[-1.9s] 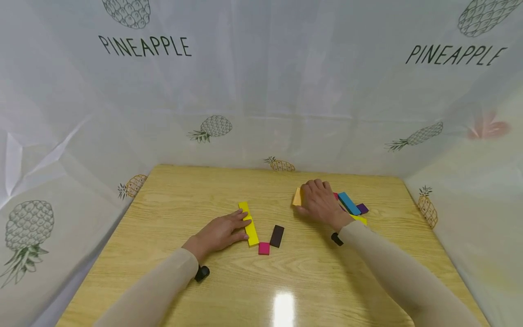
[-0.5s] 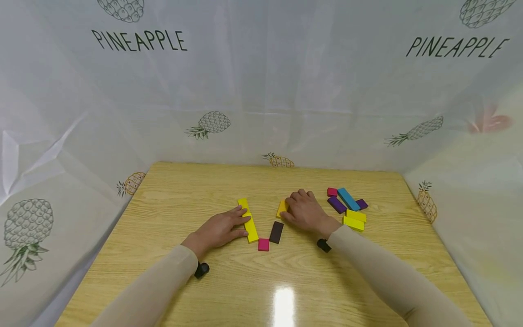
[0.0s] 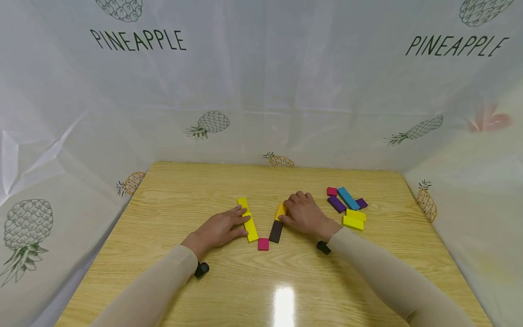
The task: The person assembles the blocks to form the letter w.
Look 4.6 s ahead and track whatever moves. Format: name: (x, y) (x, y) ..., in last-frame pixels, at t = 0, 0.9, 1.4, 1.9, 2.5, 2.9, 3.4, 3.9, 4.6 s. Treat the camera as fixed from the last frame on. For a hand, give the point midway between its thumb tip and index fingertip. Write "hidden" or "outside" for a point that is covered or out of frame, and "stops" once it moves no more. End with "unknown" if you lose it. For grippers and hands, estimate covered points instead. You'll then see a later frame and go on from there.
right hand: (284, 215) (284, 214) (285, 215) (286, 213) (295, 212) (301, 211) (315, 209) (328, 207) (335, 196)

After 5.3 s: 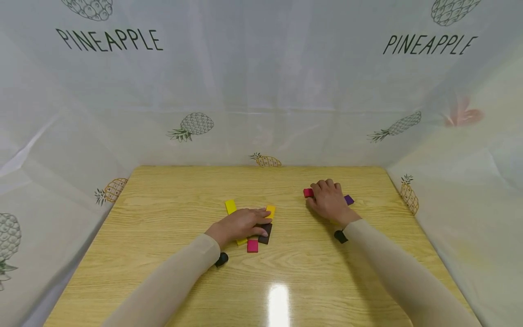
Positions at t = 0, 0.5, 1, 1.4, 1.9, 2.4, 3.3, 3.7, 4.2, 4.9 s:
pink square block: (308, 193) (307, 193) (298, 195) (289, 199) (282, 202) stops
right hand: (313, 194) (313, 195) (305, 199) (295, 201) (287, 205) (285, 205) (284, 206) (284, 206) (291, 206) (321, 202)

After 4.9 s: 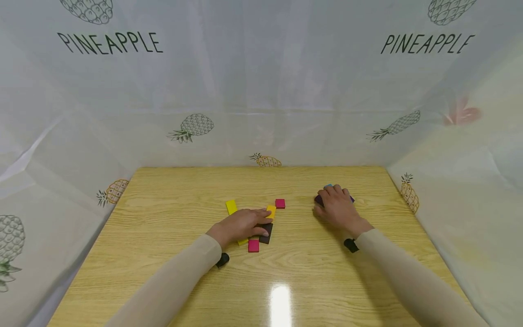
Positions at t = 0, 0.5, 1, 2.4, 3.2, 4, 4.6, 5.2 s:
purple rectangular block: (320, 201) (323, 202) (317, 206) (301, 211) (291, 215) stops
right hand: (321, 201) (333, 210) (326, 215) (304, 213) (293, 217) (293, 216) (294, 215) (305, 213)

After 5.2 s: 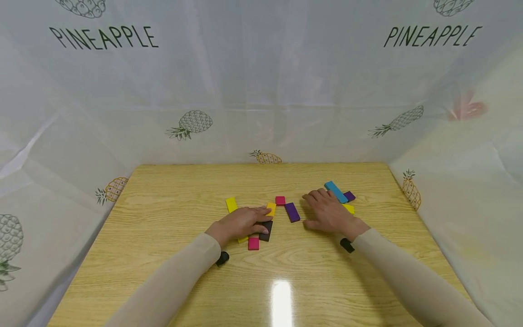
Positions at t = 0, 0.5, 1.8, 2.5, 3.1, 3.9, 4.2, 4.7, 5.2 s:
yellow rectangular block: hidden hidden (341, 216) (341, 216) (340, 218) (332, 220) (333, 221) (326, 220) (310, 228)
right hand: (306, 211) (322, 205) (356, 199) (355, 200) (354, 214) (341, 223) (340, 224) (333, 224) (316, 232)

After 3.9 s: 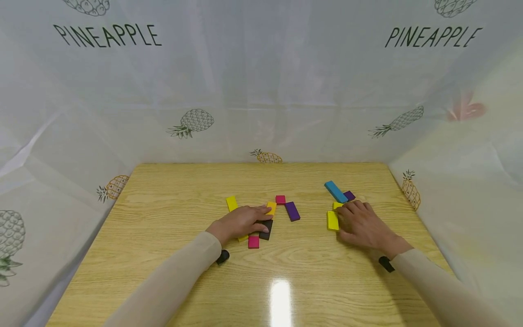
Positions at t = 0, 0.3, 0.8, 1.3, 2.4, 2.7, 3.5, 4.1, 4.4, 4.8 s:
yellow rectangular block: (333, 220) (333, 220) (326, 219) (310, 227) (302, 230) stops
right hand: (341, 223) (340, 223) (333, 223) (316, 231) (307, 234) stops

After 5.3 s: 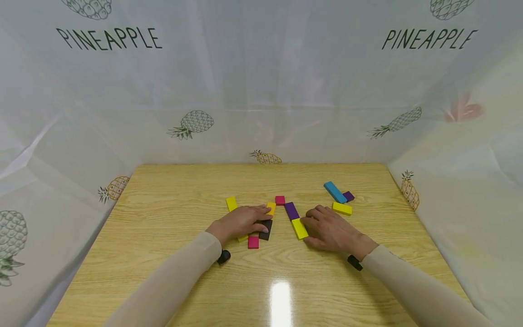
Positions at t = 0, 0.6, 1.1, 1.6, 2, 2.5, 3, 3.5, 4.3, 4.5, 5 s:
purple square block: (348, 196) (348, 196) (348, 196) (348, 196) (348, 196) (350, 195) (349, 196) (349, 194) (343, 190) (337, 194) (322, 216)
right hand: (306, 233) (311, 229) (324, 223) (334, 220) (352, 207) (358, 198) (353, 200) (355, 198) (350, 195) (343, 199) (329, 219)

